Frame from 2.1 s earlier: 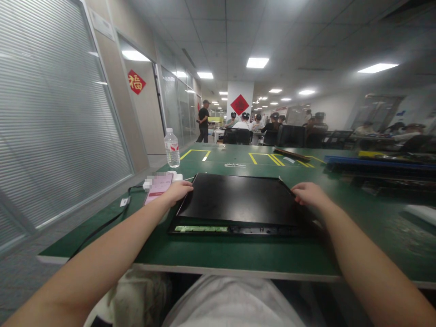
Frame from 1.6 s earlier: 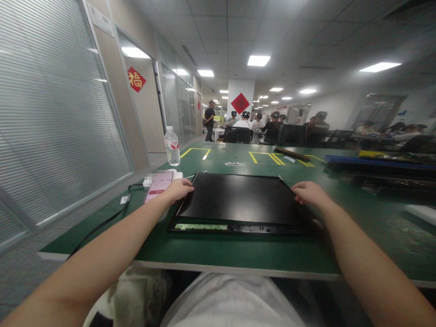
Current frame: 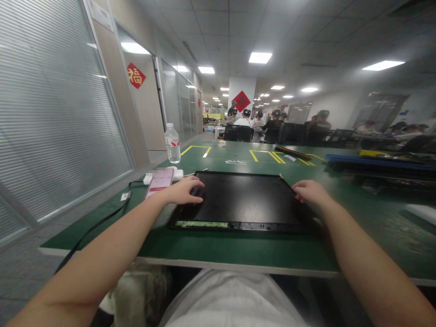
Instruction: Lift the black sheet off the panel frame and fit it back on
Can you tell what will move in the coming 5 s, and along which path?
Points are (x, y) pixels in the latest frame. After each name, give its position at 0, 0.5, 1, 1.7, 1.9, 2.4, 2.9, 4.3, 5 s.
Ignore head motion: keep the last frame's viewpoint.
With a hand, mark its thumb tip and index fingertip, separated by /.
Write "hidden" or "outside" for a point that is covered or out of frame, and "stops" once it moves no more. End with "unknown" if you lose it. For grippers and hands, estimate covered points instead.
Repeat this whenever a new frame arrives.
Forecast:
left hand: (203, 201)/(205, 189) (193, 221)/(209, 197) (193, 221)/(213, 197) (195, 218)/(211, 196) (200, 195)/(201, 189) (189, 191)/(200, 188) (185, 194)/(198, 189) (184, 195)/(196, 186) (204, 199)/(206, 189)

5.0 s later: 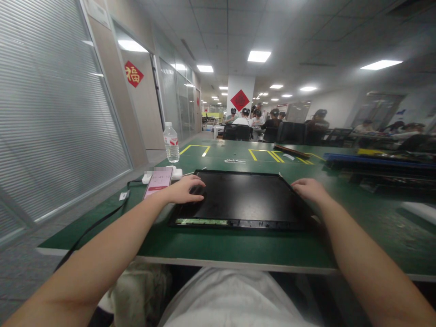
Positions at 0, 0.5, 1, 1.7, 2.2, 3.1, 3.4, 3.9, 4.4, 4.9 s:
left hand: (203, 198)/(205, 188) (202, 218)/(215, 199) (203, 218)/(217, 199) (198, 192)/(201, 185) (192, 190)/(191, 190) (191, 186)/(195, 185) (193, 184)/(196, 180) (194, 180)/(194, 173) (199, 180)/(193, 170) (192, 188)/(202, 175)

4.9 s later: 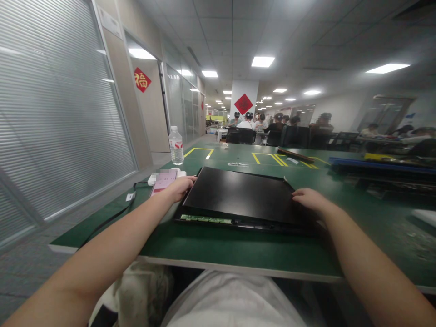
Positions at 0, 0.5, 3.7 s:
left hand: (196, 190)/(206, 177) (204, 187)/(200, 185) (208, 193)/(208, 189)

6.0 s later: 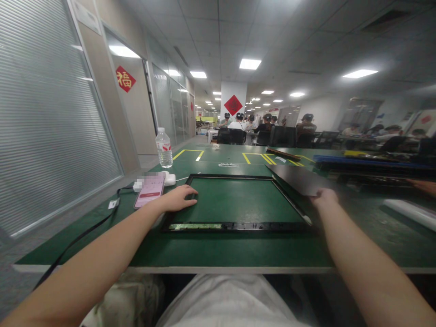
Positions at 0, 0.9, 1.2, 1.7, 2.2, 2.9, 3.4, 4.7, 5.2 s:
black glossy sheet: (300, 179) (299, 176) (298, 176) (291, 167) (259, 165) (232, 174) (227, 178) (229, 187) (231, 188)
left hand: (197, 202)/(198, 195) (198, 201)/(199, 196) (198, 201)/(198, 196) (198, 194)/(198, 188) (182, 166)/(191, 171) (177, 169)/(178, 167) (181, 170)/(183, 165) (189, 178)/(189, 174) (191, 182)/(191, 178)

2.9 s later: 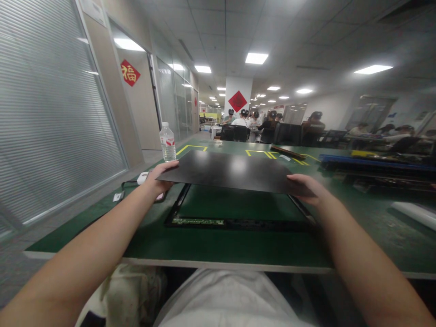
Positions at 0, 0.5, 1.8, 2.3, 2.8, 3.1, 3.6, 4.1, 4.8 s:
black glossy sheet: (235, 171) (230, 175) (232, 184) (233, 185) (235, 185) (235, 186) (237, 187) stops
left hand: (180, 164)/(181, 162) (184, 166)/(186, 160) (192, 174)/(192, 170) (194, 177)/(194, 173) (195, 179)/(194, 176) (196, 179)/(195, 177) (196, 180)/(196, 178) (196, 183)/(196, 181) (199, 183)/(197, 182)
right hand: (286, 179)/(283, 179) (285, 186)/(284, 186) (288, 183)/(289, 185) (292, 187)/(291, 188) (293, 187)/(291, 188) (293, 187)/(292, 188) (292, 188)/(290, 190) stops

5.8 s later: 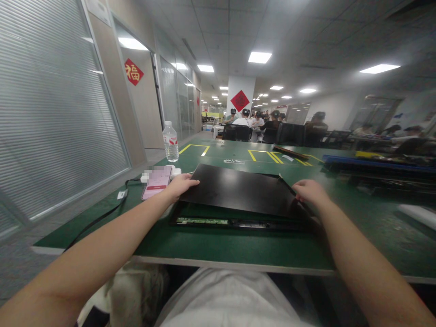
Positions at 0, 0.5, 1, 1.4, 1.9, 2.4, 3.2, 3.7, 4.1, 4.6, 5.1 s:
left hand: (204, 183)/(201, 181) (205, 184)/(201, 182) (204, 185)/(202, 180) (203, 185)/(201, 180) (203, 185)/(200, 181) (203, 185)/(200, 181) (204, 185)/(201, 180) (204, 182)/(201, 180) (199, 176)/(200, 172) (197, 178)/(202, 172) (199, 180)/(202, 174)

